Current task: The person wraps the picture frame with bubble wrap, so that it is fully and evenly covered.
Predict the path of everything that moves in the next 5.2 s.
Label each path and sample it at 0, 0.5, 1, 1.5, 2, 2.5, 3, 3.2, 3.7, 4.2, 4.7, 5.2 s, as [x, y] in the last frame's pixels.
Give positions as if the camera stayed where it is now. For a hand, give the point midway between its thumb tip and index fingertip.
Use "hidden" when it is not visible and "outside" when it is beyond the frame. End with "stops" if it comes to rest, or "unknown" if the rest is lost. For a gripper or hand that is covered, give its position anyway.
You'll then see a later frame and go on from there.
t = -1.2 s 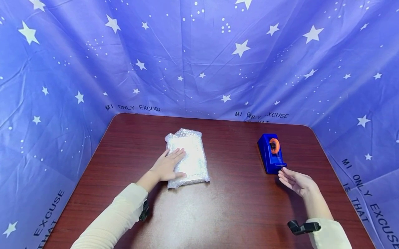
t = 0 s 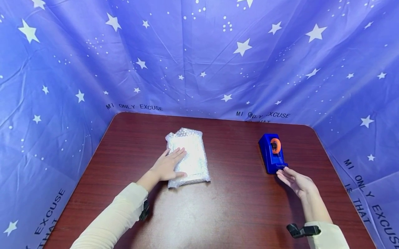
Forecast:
right hand: [288, 170] [288, 168] [290, 168] [292, 177] [295, 183] [293, 184] [289, 187] [289, 187] [287, 188] [292, 187] [298, 184] [297, 183]

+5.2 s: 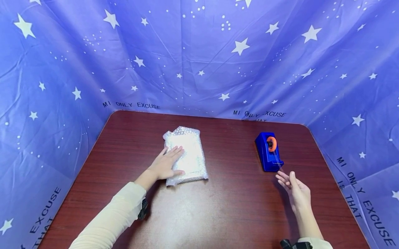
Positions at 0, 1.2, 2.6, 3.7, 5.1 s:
right hand: [293, 179] [289, 176] [282, 173] stops

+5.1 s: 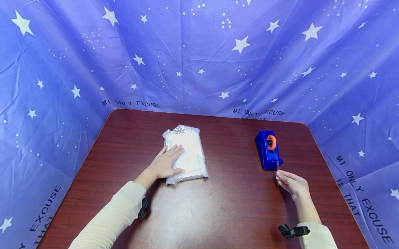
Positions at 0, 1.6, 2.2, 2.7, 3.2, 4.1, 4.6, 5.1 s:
strip of clear tape: [278, 171] [280, 171] [280, 170] [279, 170] [280, 170] [278, 173] [275, 170] [267, 167]
right hand: [281, 174] [282, 171] [284, 170] [284, 170] [284, 169] [281, 173] [280, 173] [271, 172]

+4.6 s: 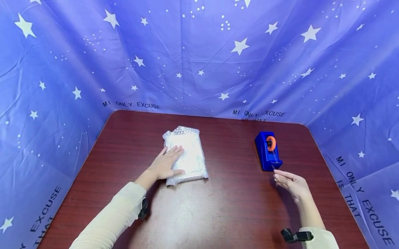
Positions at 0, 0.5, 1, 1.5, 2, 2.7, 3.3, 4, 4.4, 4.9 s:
strip of clear tape: [274, 171] [267, 168] [253, 163] [234, 152] [216, 145] [195, 142] [186, 144] [184, 145] [185, 144] hidden
right hand: [280, 174] [271, 173] [256, 167] [240, 156] [222, 148] [199, 147] [193, 150] [192, 152] [192, 152] [193, 149]

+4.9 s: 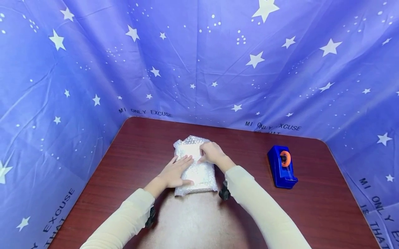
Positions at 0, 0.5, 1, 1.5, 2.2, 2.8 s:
right hand: [203, 160] [210, 153] [206, 162] [207, 163] [203, 168] [198, 173]

